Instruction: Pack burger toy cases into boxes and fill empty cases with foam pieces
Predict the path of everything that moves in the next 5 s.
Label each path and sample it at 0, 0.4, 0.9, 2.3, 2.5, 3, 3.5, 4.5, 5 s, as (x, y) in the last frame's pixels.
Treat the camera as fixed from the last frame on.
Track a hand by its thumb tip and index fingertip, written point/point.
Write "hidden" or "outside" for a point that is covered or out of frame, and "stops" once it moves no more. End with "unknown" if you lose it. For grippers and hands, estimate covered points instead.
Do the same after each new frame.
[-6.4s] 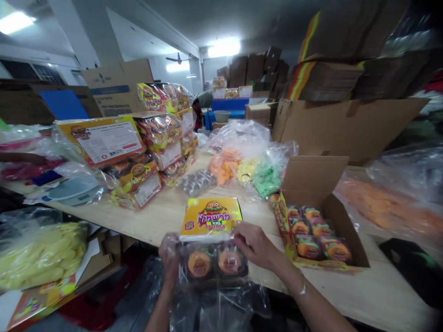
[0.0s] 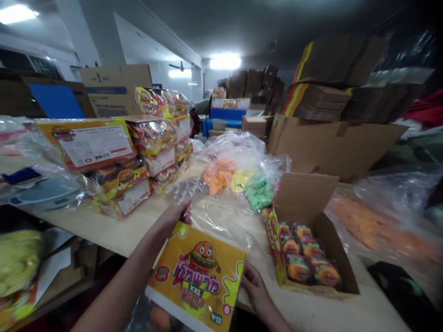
yellow burger toy display box: (196, 281) (221, 241) (208, 249) (220, 236) (212, 239) (205, 244) stops
clear plastic wrapping bag: (201, 266) (213, 239) (207, 254) (213, 231) (209, 237) (207, 228) (208, 226) (199, 235) (201, 236)
left hand: (193, 199)/(186, 214) (195, 168)/(188, 186) (195, 241)/(169, 215) (208, 215)/(202, 183) (195, 255)/(172, 213) (167, 194)/(163, 203) (178, 191)/(176, 193) (158, 158)/(170, 171) (166, 172)/(175, 174)
right hand: (238, 273)/(235, 276) (247, 290)/(243, 298) unknown

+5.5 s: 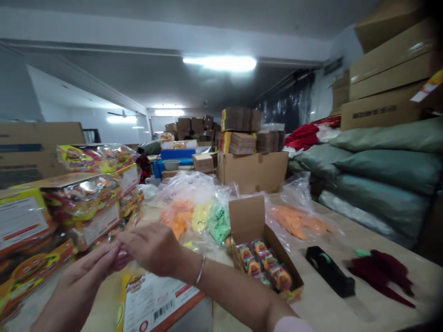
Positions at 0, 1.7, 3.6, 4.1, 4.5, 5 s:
clear plastic wrapping bag: (165, 290) (167, 292) (170, 267) (172, 273) (172, 273) (174, 278)
left hand: (128, 244)/(132, 245) (116, 234)/(116, 236) (118, 217)/(116, 216) unknown
right hand: (124, 252)/(122, 245) (257, 316)/(256, 299) (210, 198)/(215, 206) (216, 215)/(223, 225) unknown

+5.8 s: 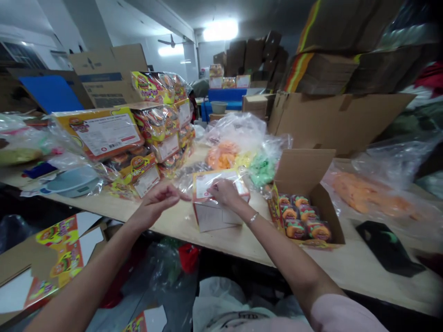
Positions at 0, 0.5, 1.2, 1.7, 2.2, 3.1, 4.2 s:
yellow burger toy display box: (219, 199) (219, 199) (219, 199) (216, 193) (218, 189) (219, 192) (222, 200)
left hand: (180, 198)/(178, 198) (186, 231)/(189, 234) (195, 228)/(199, 222) (222, 199)/(216, 186) (239, 192)/(246, 184) (250, 198)/(244, 186) (192, 202)/(191, 208)
right hand: (209, 190)/(212, 193) (214, 187)/(218, 191) (213, 188)/(217, 190) (227, 195)/(226, 188) (241, 199)/(242, 186) (258, 204)/(257, 208) (247, 200)/(242, 203)

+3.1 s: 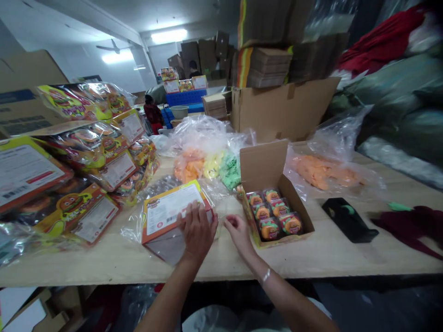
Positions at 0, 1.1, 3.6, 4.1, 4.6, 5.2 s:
yellow burger toy display box: (176, 219) (184, 226) (191, 256) (73, 122) (39, 114) (27, 115)
clear plastic wrapping bag: (176, 219) (162, 233) (184, 257) (58, 120) (30, 114) (20, 115)
left hand: (214, 216)/(205, 204) (140, 245)/(144, 252) unknown
right hand: (224, 221)/(225, 224) (213, 217)/(211, 220) (224, 235)/(218, 231) (133, 114)/(124, 112) (78, 106)/(82, 102) (64, 129)/(64, 114)

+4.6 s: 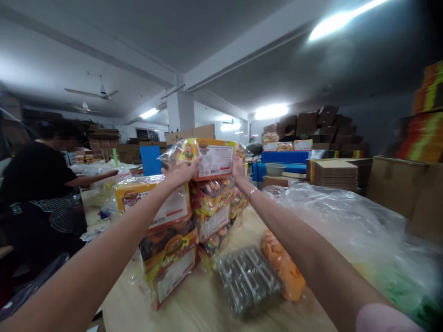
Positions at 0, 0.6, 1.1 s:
yellow burger toy display box: (210, 160) (201, 158) (207, 157)
left hand: (199, 159)/(188, 165) (195, 191)/(182, 180) (214, 214)/(211, 212)
right hand: (231, 156)/(231, 152) (209, 170)/(214, 159) (241, 329)/(238, 301)

